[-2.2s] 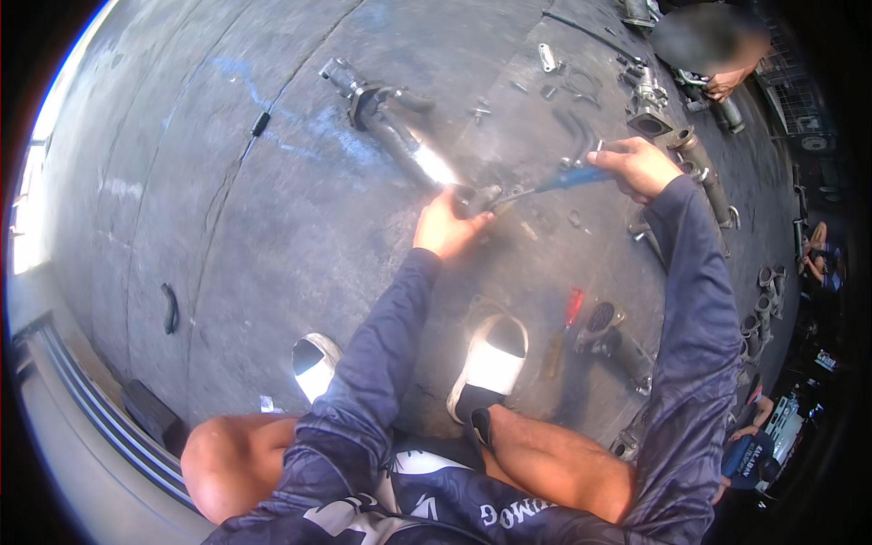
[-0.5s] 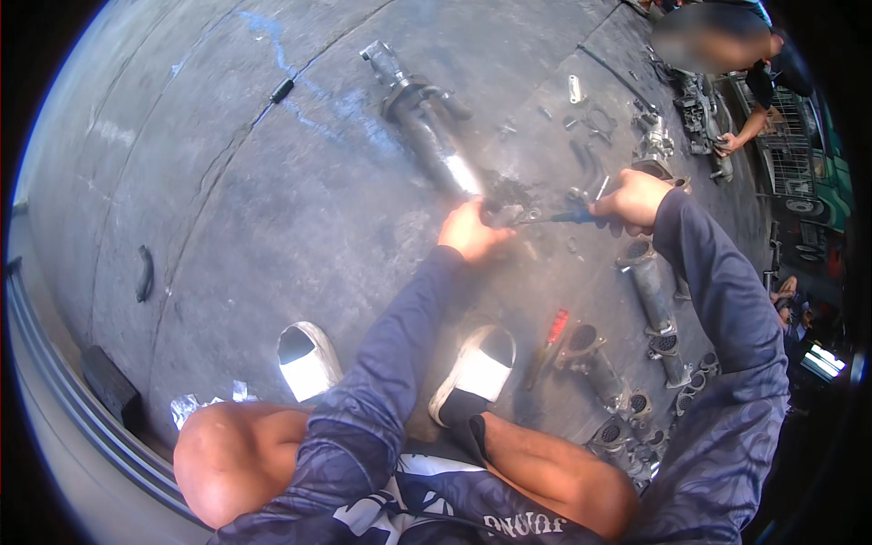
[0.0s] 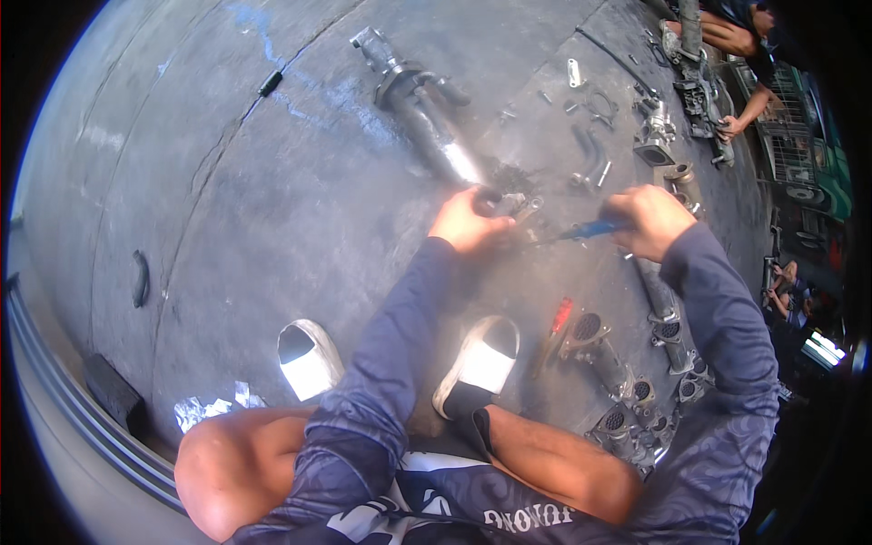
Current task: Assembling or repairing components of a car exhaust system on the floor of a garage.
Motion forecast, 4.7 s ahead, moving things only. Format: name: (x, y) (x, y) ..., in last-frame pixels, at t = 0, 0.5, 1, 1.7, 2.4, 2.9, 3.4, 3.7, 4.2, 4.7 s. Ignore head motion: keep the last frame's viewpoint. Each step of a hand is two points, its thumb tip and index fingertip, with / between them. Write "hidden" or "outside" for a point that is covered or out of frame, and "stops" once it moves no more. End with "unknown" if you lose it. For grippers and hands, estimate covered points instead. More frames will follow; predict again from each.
blue-handled screwdriver: (583, 232) (566, 291) (566, 263) (592, 265) (593, 209) (582, 201) (582, 199) (576, 204) (574, 202) (567, 204)
left hand: (507, 222)/(490, 197) (506, 209)/(481, 192) (496, 201)/(475, 182) (500, 194)/(486, 183) (498, 214)/(482, 187) (501, 213)/(482, 190) (505, 212)/(485, 193) (504, 211)/(485, 192) (506, 212)/(489, 192) (512, 214)/(494, 197)
right hand: (621, 239)/(610, 219) (584, 310)/(592, 295) (581, 290)/(589, 279) (609, 271)/(621, 262) (613, 207)/(631, 186) (604, 194)/(623, 175) (603, 188)/(623, 174) (594, 193)/(613, 181) (592, 197)/(600, 183) (591, 186)/(611, 185)

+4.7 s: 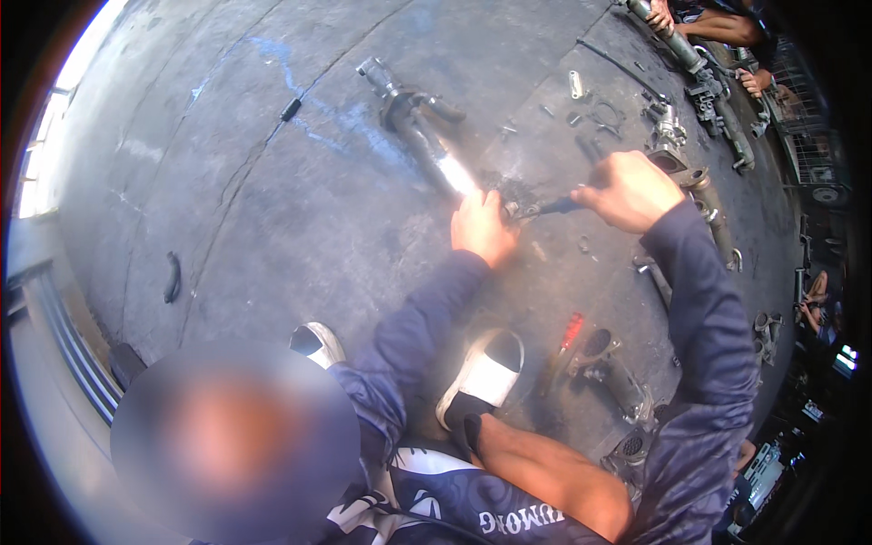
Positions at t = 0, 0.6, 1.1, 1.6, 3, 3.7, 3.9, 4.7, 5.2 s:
blue-handled screwdriver: (559, 207) (561, 211) (570, 233) (568, 234) (578, 228) (570, 243) (566, 240) (561, 234) (572, 239)
right hand: (579, 186)/(605, 186) (585, 214)/(595, 209) (591, 239)/(592, 236) (592, 245)/(590, 239) (598, 232)/(595, 234) (585, 247)/(587, 258) (586, 252)/(585, 252) (596, 256)/(582, 238) (592, 258)/(586, 241)

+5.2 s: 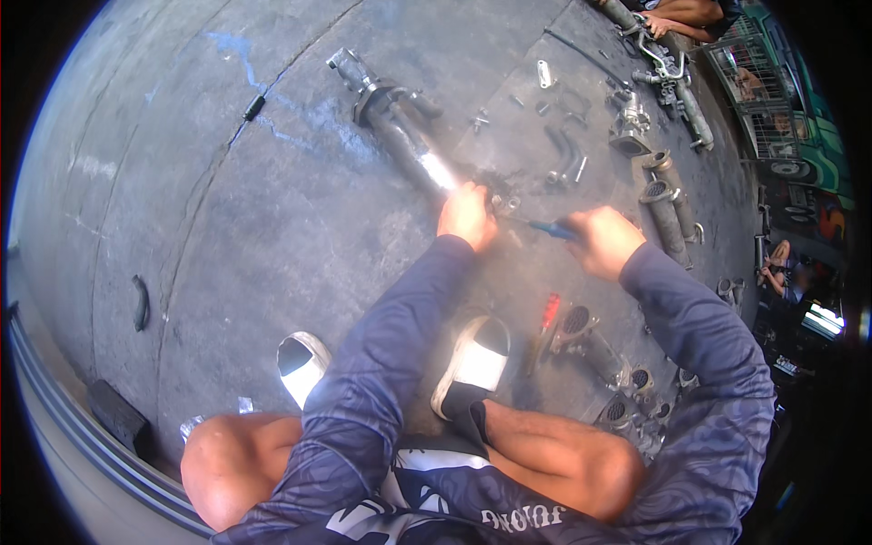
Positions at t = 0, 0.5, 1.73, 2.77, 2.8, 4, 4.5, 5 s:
shiny metal exhaust pipe with flanges: (410, 142) hidden (403, 142) (407, 142) (406, 141) (408, 142) (414, 140) (329, 216)
right hand: (572, 245)/(565, 230) (568, 249)/(567, 242) (564, 258)/(562, 241) (569, 247)/(567, 235) (567, 244)/(564, 240) (568, 266)/(554, 240) (567, 254)/(566, 227) (572, 255)/(560, 234)

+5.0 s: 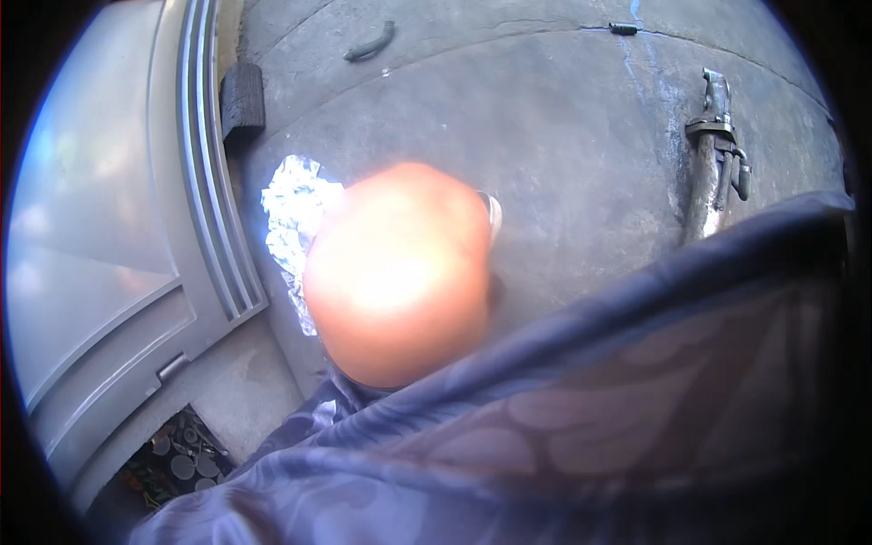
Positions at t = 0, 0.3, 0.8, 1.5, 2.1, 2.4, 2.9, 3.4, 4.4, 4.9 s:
shiny metal exhaust pipe with flanges: (710, 184) (753, 208) (732, 211) (724, 224) (722, 219) (722, 214) (727, 219) (731, 229) (724, 227) (725, 217)
blue-handled screwdriver: (713, 362) (712, 360) (711, 357) (664, 351) (660, 326) (698, 334) (681, 318) (660, 301) stops
left hand: (488, 279)/(505, 256) (655, 162)/(673, 134) (714, 263)/(716, 246) (705, 292)/(704, 258) (706, 282)/(699, 246) (701, 281)/(694, 243) (707, 279)/(699, 243) (688, 283)/(710, 273) (687, 292)/(703, 278) (720, 287)/(706, 264)
right hand: (708, 394)/(718, 373) (705, 390)/(721, 368) (705, 382)/(717, 371) (649, 366)/(664, 368) (639, 346)/(652, 352) (681, 311)/(705, 315) (693, 290)/(699, 290) (693, 310)/(719, 305) (686, 305)/(714, 291) (700, 289)/(708, 280)

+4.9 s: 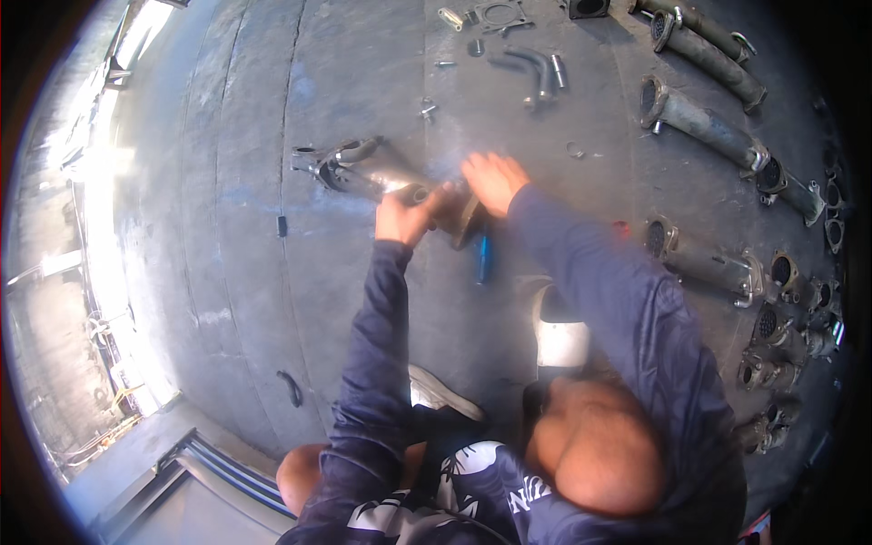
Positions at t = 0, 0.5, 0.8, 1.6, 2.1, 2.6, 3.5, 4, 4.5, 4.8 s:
shiny metal exhaust pipe with flanges: (391, 178) (391, 179) (391, 181) (391, 186) (384, 186) (387, 185) (391, 189) (391, 191) stops
left hand: (454, 185)/(441, 197) (453, 211)/(441, 207) (462, 231)/(440, 203) (461, 192)/(442, 210) (472, 198)/(444, 176) (466, 197)/(443, 187) (461, 201)/(437, 201) (450, 189)/(432, 198) (452, 231)/(437, 199) (432, 241)/(436, 211)
right hand: (485, 183)/(476, 170) (480, 178)/(484, 179) (480, 177)/(483, 180) (480, 174)/(479, 174) (480, 173)/(481, 173) (477, 174)/(476, 173) (475, 173)/(475, 174) (475, 170)/(476, 172) (461, 220)/(464, 158) (463, 240)/(469, 168)

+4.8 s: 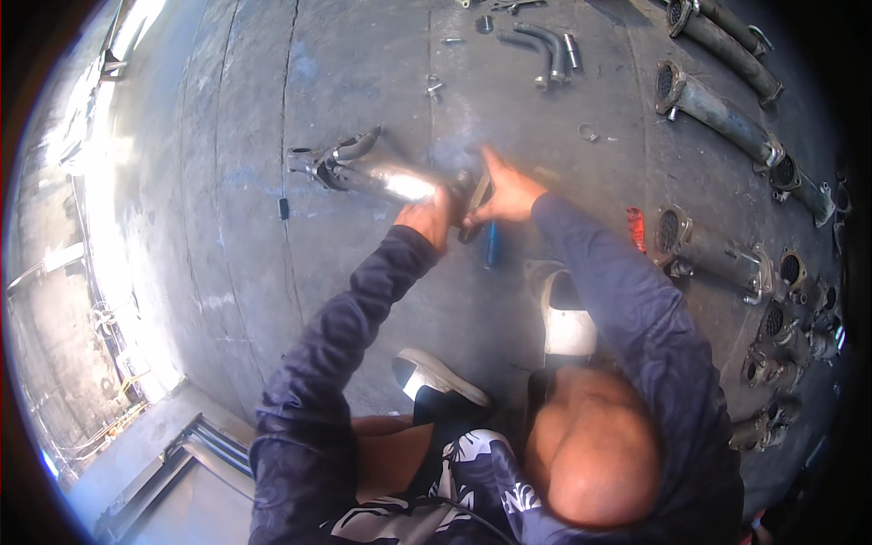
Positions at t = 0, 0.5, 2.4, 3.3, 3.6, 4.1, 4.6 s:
shiny metal exhaust pipe with flanges: (392, 178) (390, 174) (385, 188) (359, 198) (394, 194) (390, 190) (392, 185)
small dark metal pipe fitting: (456, 195) (456, 193) hidden (419, 199) (523, 212) (591, 79) (591, 79)
left hand: (433, 224)/(436, 192) (449, 215)/(436, 190) (468, 182)/(468, 192) (413, 189)/(425, 188) (518, 221)/(509, 210) (484, 218)/(476, 212) (538, 213)/(527, 204)
right hand: (464, 224)/(470, 148) (461, 218)/(471, 150) (464, 206)/(450, 160) (453, 226)/(465, 165) (531, 202)/(544, 183) (601, 110)/(621, 89) (603, 165)/(598, 140)

